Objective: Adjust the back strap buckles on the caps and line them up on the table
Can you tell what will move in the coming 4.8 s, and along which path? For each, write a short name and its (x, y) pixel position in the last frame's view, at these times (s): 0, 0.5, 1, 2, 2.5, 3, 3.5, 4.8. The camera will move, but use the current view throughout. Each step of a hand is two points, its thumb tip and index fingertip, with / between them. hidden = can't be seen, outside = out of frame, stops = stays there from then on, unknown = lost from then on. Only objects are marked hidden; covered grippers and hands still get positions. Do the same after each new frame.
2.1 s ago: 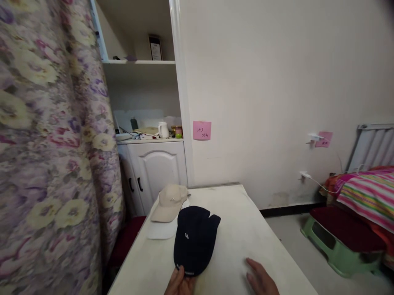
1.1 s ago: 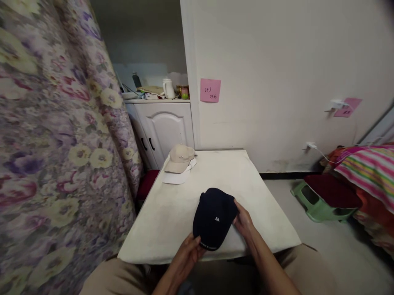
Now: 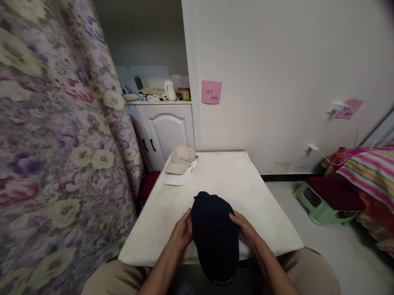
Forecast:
navy baseball cap: (215, 234) (216, 253) (212, 281) (209, 268) (207, 272) (204, 273) (205, 272) (204, 270)
left hand: (196, 209)/(200, 209) (196, 225)/(200, 217) (195, 238)/(195, 239) (202, 227)/(200, 229) (207, 236)/(206, 218) (203, 228)/(202, 223) (203, 226)/(199, 218) (194, 220)/(194, 205)
right hand: (230, 214)/(221, 209) (229, 221)/(222, 218) (230, 244)/(224, 236) (216, 227)/(210, 215) (208, 224)/(210, 221) (207, 224)/(210, 222) (207, 223)/(210, 221) (226, 195)/(229, 199)

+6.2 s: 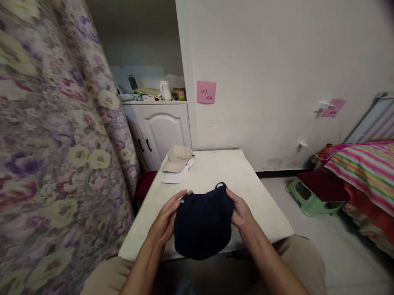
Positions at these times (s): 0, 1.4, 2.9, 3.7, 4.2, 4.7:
navy baseball cap: (203, 223) (206, 219) (194, 209) (191, 213) (193, 210) (200, 217)
right hand: (225, 191)/(222, 189) (222, 207)/(219, 205) (210, 223)/(206, 218) (207, 228)/(206, 227) (210, 227)/(206, 222) (224, 227)/(222, 226)

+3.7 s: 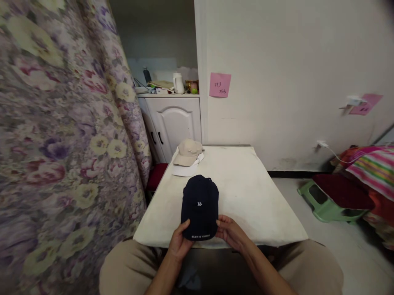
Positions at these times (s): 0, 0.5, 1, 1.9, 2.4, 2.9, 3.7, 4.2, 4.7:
navy baseball cap: (200, 206) (203, 203) (210, 211) (200, 216) (204, 216) (208, 217) (207, 217) (203, 218) (201, 218)
left hand: (192, 220)/(195, 213) (195, 219)/(197, 201) (192, 199)/(198, 191) (187, 201)/(188, 194) (189, 211)/(189, 198) (192, 211)/(192, 200) (190, 210)/(191, 199) (187, 211)/(188, 201) (184, 211)/(185, 200)
right hand: (216, 222)/(215, 221) (220, 221)/(216, 216) (234, 223)/(232, 221) (216, 223)/(211, 219) (223, 221)/(217, 216) (228, 221)/(221, 216) (227, 221)/(221, 217) (222, 221)/(217, 217) (220, 222)/(214, 217)

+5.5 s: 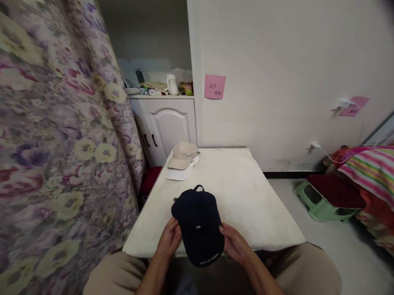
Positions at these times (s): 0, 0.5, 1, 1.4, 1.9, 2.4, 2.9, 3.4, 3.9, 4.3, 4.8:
navy baseball cap: (198, 225) (200, 225) (200, 226) (199, 230) (198, 238) (202, 239) (206, 241) (215, 250) (216, 255) (218, 264) (219, 276)
left hand: (182, 218)/(182, 205) (183, 217)/(184, 207) (180, 216)/(183, 206) (175, 211)/(180, 207) (180, 211)/(181, 206) (186, 212)/(187, 205) (191, 212)/(195, 209) (206, 219)/(209, 221) (210, 220)/(207, 229) (217, 226)/(214, 234) (220, 233)/(219, 240)
right hand: (219, 228)/(212, 223) (222, 227)/(216, 223) (221, 229)/(215, 224) (221, 242)/(215, 233) (221, 246)/(214, 234) (225, 222)/(216, 221) (227, 219)/(221, 216) (233, 215)/(229, 215) (236, 207)/(229, 208) (219, 223)/(220, 225) (217, 233)/(217, 226)

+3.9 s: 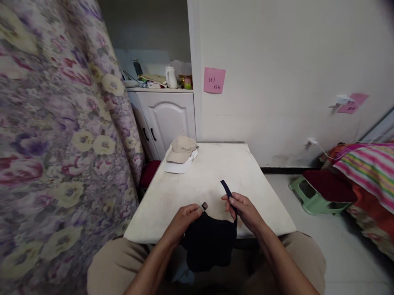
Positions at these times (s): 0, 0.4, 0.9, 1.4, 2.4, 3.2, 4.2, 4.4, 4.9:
navy baseball cap: (209, 240) (210, 248) (210, 257) (211, 257) (214, 256) (210, 256) (210, 264) stops
left hand: (204, 209)/(202, 218) (211, 214)/(208, 222) (213, 220)/(212, 227) (213, 221)/(212, 226) (212, 221)/(213, 223) (208, 224)/(209, 222) (214, 235)/(215, 231) (215, 237)/(215, 232) (216, 236)/(216, 227)
right hand: (230, 197)/(223, 199) (213, 211)/(214, 214) (210, 220)/(211, 214) (208, 226)/(211, 218) (224, 204)/(219, 210) (220, 215)/(222, 223) (221, 223)/(224, 231) (220, 223)/(223, 230) (222, 223)/(222, 227)

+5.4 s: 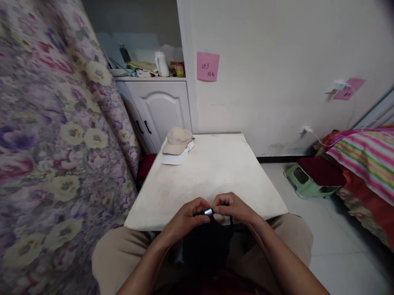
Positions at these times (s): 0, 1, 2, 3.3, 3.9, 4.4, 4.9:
navy baseball cap: (207, 245) (208, 247) (210, 260) (208, 257) (206, 256) stops
left hand: (211, 219)/(211, 213) (207, 204)/(207, 213) (213, 221)/(210, 215) (201, 220)/(200, 219) (194, 217)/(192, 218) (198, 217)/(197, 220) (200, 219)/(198, 222)
right hand: (214, 210)/(216, 212) (212, 212)/(215, 214) (213, 221)/(211, 218) (219, 209)/(213, 216) (210, 215)/(213, 217) stops

